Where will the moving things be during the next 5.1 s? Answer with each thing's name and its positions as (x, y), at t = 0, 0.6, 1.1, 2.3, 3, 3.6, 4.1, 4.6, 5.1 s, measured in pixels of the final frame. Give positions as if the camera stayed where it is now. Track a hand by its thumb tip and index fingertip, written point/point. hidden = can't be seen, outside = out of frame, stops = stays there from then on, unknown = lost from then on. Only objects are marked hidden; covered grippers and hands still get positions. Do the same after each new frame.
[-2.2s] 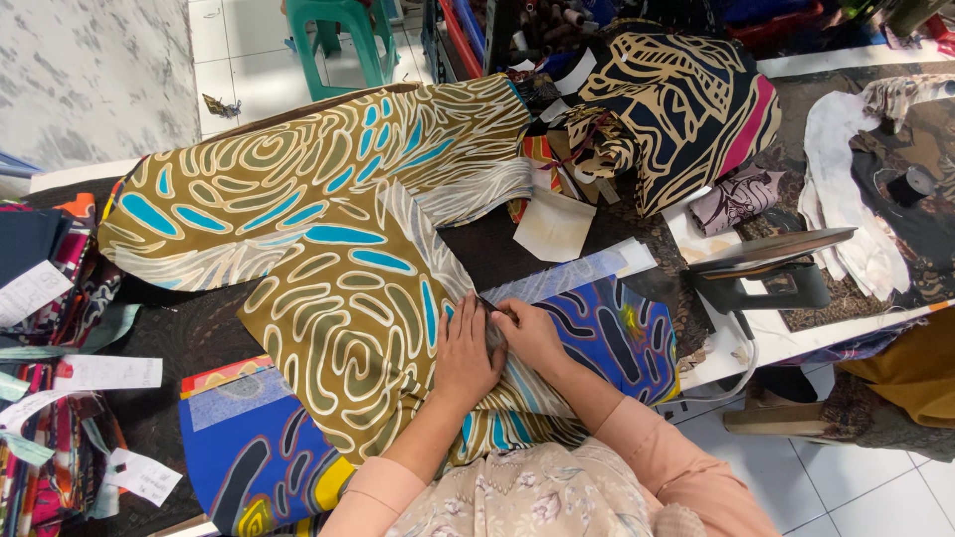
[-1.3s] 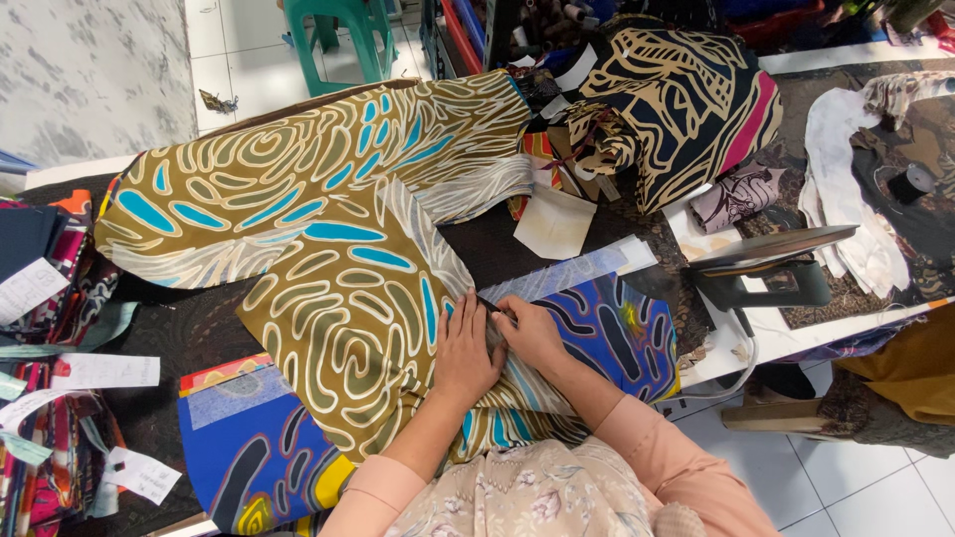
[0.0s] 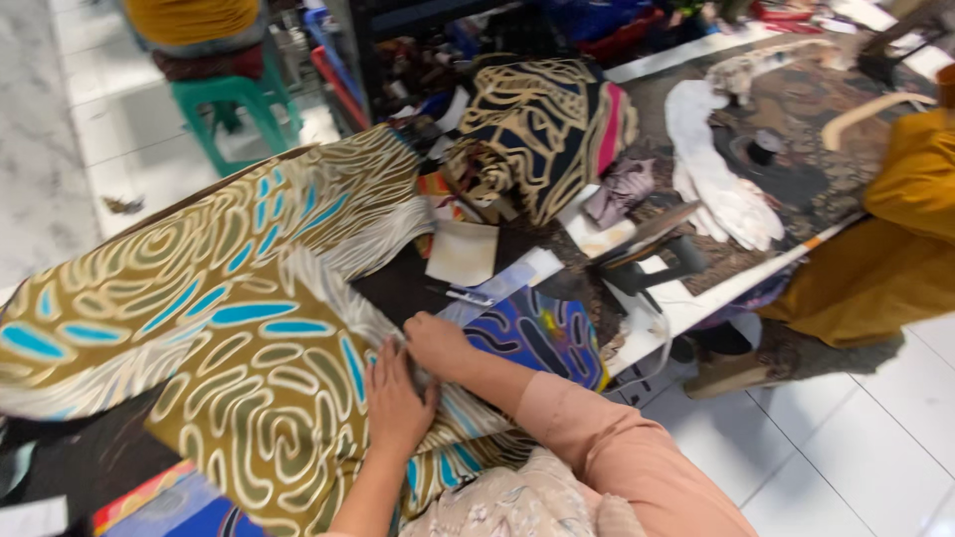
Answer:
olive and turquoise patterned fabric piece: (306, 395) (312, 365) (298, 353) (358, 394) (387, 458) (370, 468) (402, 503) (428, 429) (437, 422)
left hand: (435, 380)/(402, 347) (401, 365)/(393, 337) (392, 374)/(387, 366) (390, 417)/(387, 415) (404, 430)/(399, 411) (397, 430)/(374, 384) (362, 496)/(353, 445) (374, 432)/(372, 422) (375, 428)/(379, 407)
right hand: (412, 352)/(415, 344) (404, 361)/(405, 351) (407, 377)/(407, 371) (419, 424)/(417, 416) (425, 400)/(422, 405) (410, 404)/(405, 392) (471, 421)/(462, 418) (387, 426)/(382, 413) (383, 418)/(383, 409)

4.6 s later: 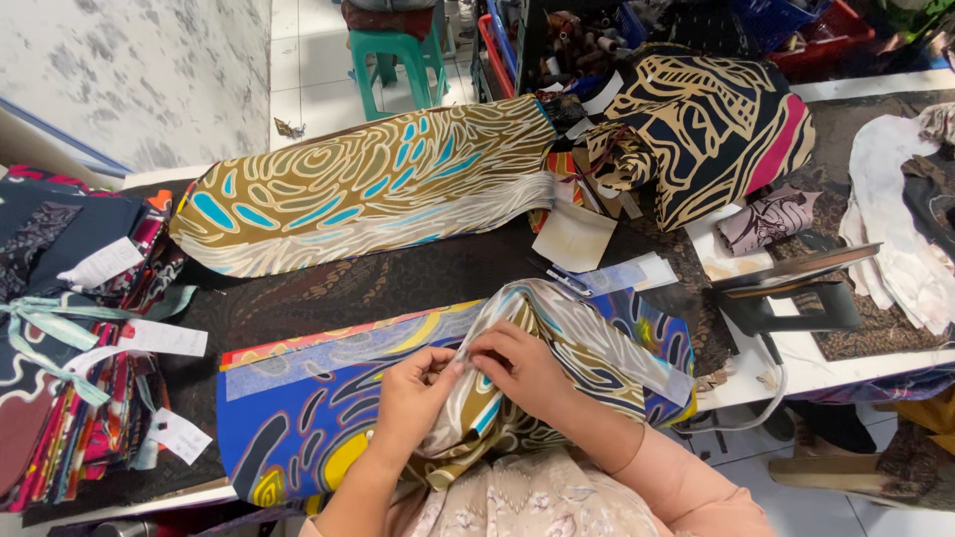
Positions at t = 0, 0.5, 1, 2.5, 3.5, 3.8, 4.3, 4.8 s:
olive and turquoise patterned fabric piece: (507, 380) (519, 376) (519, 380) (493, 414) (405, 187) (460, 236) (462, 284) (466, 282)
left hand: (458, 368)/(458, 359) (462, 364)/(468, 347) (466, 377)/(476, 355) (486, 356)/(482, 351) (188, 166)/(202, 161) (319, 352)/(331, 325) (474, 373)/(484, 352) (501, 358)/(500, 351)
right hand: (474, 363)/(473, 350) (473, 355)/(476, 346) (483, 354)/(486, 349) (529, 356)/(530, 337) (671, 156)/(666, 152) (612, 303)/(595, 294) (523, 357)/(522, 348) (516, 357)/(519, 353)

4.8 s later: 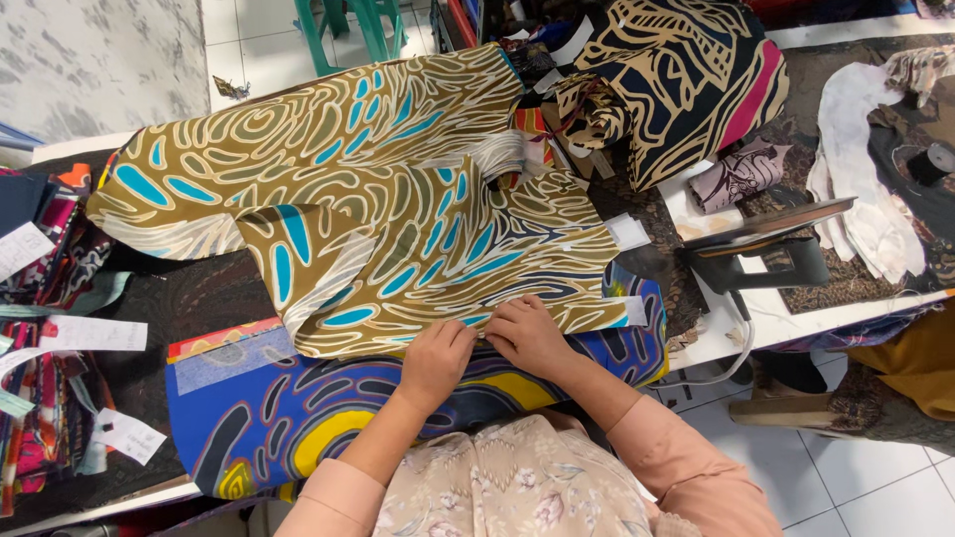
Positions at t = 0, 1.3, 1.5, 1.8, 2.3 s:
right hand: (489, 339)/(491, 335) (497, 346)/(495, 340) (497, 346)/(495, 340) (488, 332)/(490, 322) (492, 342)/(477, 297)

